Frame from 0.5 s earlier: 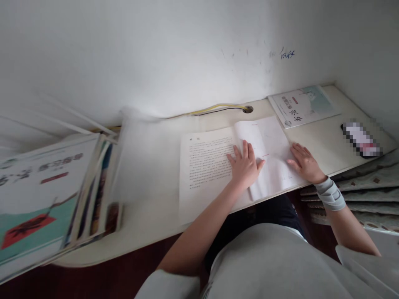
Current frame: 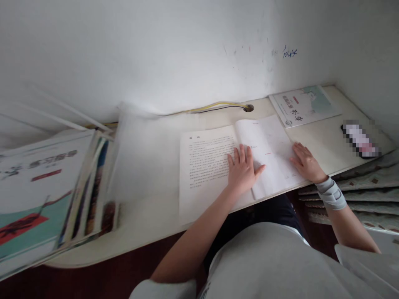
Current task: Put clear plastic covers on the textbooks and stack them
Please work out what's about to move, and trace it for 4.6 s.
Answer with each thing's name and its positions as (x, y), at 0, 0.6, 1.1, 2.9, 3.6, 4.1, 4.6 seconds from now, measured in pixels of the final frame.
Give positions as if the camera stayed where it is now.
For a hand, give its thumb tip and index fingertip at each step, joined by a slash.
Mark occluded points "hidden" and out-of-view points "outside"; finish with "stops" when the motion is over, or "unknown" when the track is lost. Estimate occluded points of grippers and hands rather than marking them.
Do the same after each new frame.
pink history textbook: (238, 162) (240, 163) (242, 164) (218, 175) (216, 174) (264, 160) (256, 162)
clear plastic book cover: (269, 158) (270, 158) (271, 159) (220, 173) (217, 172) (252, 165) (246, 169)
right hand: (291, 159)/(291, 146) (300, 143)/(296, 141) (302, 133)/(299, 135) (223, 174)/(226, 150) (223, 168)/(219, 146) (318, 138)/(293, 135) unknown

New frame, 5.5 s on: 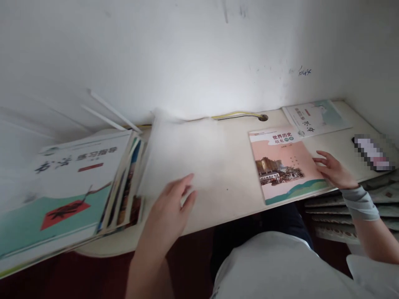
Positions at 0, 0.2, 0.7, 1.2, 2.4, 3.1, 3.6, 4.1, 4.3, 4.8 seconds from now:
pink history textbook: (285, 164) (284, 163) (283, 163) (282, 165) (278, 163) (273, 166) (273, 166) (268, 169) (271, 166) (271, 167)
clear plastic book cover: (240, 168) (240, 168) (237, 167) (237, 168) (229, 169) (224, 174) (225, 175) (227, 176) (231, 174) (240, 173)
left hand: (196, 190)/(197, 177) (230, 192)/(229, 174) (253, 192)/(248, 177) (258, 193)/(252, 178) (238, 189)/(228, 174) (223, 192)/(215, 175) (220, 189)/(212, 172) (233, 192)/(226, 174) (231, 194)/(230, 178) (266, 214)/(256, 187)
right hand: (317, 166)/(315, 153) (300, 164)/(300, 148) (257, 175)/(251, 164) (297, 163)/(301, 152) (251, 197)/(247, 180) (242, 197)/(241, 181) (241, 197)/(240, 181) (242, 202)/(238, 188) (243, 157)/(241, 145) (249, 156)/(247, 147)

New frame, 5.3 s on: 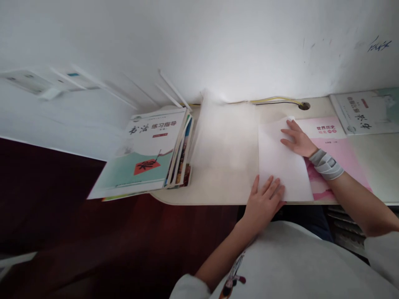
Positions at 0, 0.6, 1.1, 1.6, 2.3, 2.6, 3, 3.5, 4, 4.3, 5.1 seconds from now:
pink history textbook: (304, 159) (302, 160) (301, 161) (299, 160) (298, 160) (296, 161) (297, 161) (295, 161) (294, 164) (294, 163) (305, 163)
clear plastic book cover: (273, 160) (273, 161) (272, 161) (272, 161) (270, 161) (269, 162) (269, 162) (264, 163) (260, 167) (261, 166) (294, 162)
left hand: (284, 200)/(284, 190) (272, 200)/(276, 200) (283, 203)/(290, 198) (283, 205)/(290, 197) (293, 200)/(301, 189) (288, 202)/(294, 190) (292, 201)/(298, 188) (285, 203)/(285, 186) (221, 173)/(217, 164) (228, 172)/(229, 163) (254, 134)/(250, 128)
right hand: (280, 141)/(279, 131) (279, 147)/(277, 133) (280, 145)/(276, 129) (279, 145)/(277, 129) (281, 139)/(280, 123) (277, 149)/(275, 129) (277, 147)/(277, 127) (273, 155)/(273, 135) (272, 153)/(274, 135) (270, 148)/(272, 133) (386, 148)/(366, 145)

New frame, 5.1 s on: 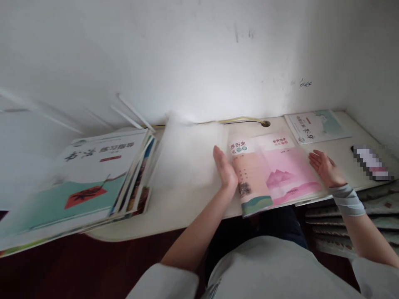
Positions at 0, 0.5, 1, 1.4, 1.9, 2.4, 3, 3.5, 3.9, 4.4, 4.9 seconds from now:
pink history textbook: (268, 172) (281, 169) (284, 167) (283, 166) (280, 168) (273, 169) (271, 169) stops
clear plastic book cover: (259, 172) (281, 169) (290, 164) (286, 165) (282, 166) (273, 166) (272, 166) stops
left hand: (218, 151)/(216, 146) (268, 160)/(260, 150) (282, 167)/(271, 149) (288, 165)/(279, 144) (257, 146)/(252, 140) (237, 161)/(233, 165) (240, 162)/(238, 161) stops
right hand: (323, 151)/(312, 151) (301, 161)/(295, 160) (315, 155)/(311, 140) (311, 163)/(305, 160) (294, 190)/(291, 181) (300, 164)/(302, 166) (301, 118)/(287, 136) (258, 139)/(258, 139) (251, 142)/(255, 142) stops

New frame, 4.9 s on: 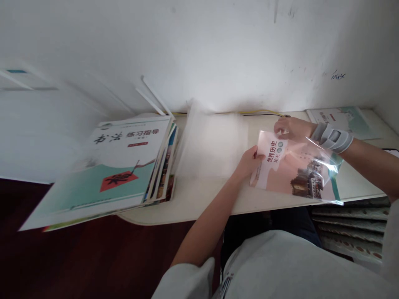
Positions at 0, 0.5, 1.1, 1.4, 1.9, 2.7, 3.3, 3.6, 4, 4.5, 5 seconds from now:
pink history textbook: (295, 165) (295, 166) (295, 164) (295, 167) (294, 163) (288, 173) stops
clear plastic book cover: (295, 163) (295, 163) (296, 161) (295, 164) (295, 161) (288, 171) stops
left hand: (263, 158)/(262, 157) (263, 158)/(262, 157) (264, 157)/(261, 151) (274, 160)/(270, 143) (278, 164)/(272, 150) (255, 141)/(256, 142) (289, 172)/(282, 155) (294, 182)/(285, 161) (287, 182)/(285, 164) (278, 174)/(268, 159) (269, 157)/(262, 146)
right hand: (278, 137)/(279, 136) (279, 138)/(282, 137) (298, 110)/(296, 114) (308, 158)/(303, 139) (313, 171)/(315, 155) (322, 146)/(319, 146) (314, 141)/(311, 138) (315, 140)/(312, 138) (271, 175)/(270, 159) (310, 157)/(310, 146) (291, 158)/(289, 146)

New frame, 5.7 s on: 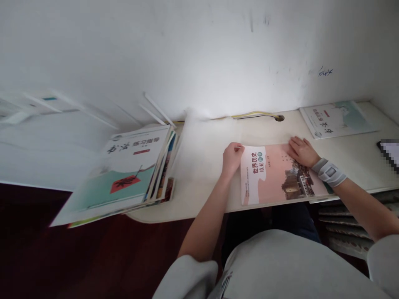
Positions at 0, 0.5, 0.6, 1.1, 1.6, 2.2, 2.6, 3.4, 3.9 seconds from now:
pink history textbook: (281, 173) (281, 173) (282, 173) (281, 171) (284, 171) (283, 173) (283, 174) (291, 186) (329, 135)
clear plastic book cover: (281, 170) (282, 171) (282, 170) (281, 171) (284, 171) (283, 173) (283, 174) (291, 186) (329, 135)
left hand: (243, 148)/(242, 146) (241, 145)/(245, 144) (241, 144)/(243, 143) (238, 143)/(240, 138) (267, 141)/(266, 147) (259, 148)/(263, 142) (267, 156)/(264, 145) (273, 165)/(268, 152) (263, 154)/(259, 141)
right hand: (289, 151)/(289, 142) (280, 148)/(278, 139) (279, 148)/(277, 139) (283, 142)/(284, 142) (289, 136)/(295, 139) (290, 139)/(289, 135) (288, 156)/(287, 143) (336, 198)/(329, 194) (368, 142)/(370, 143)

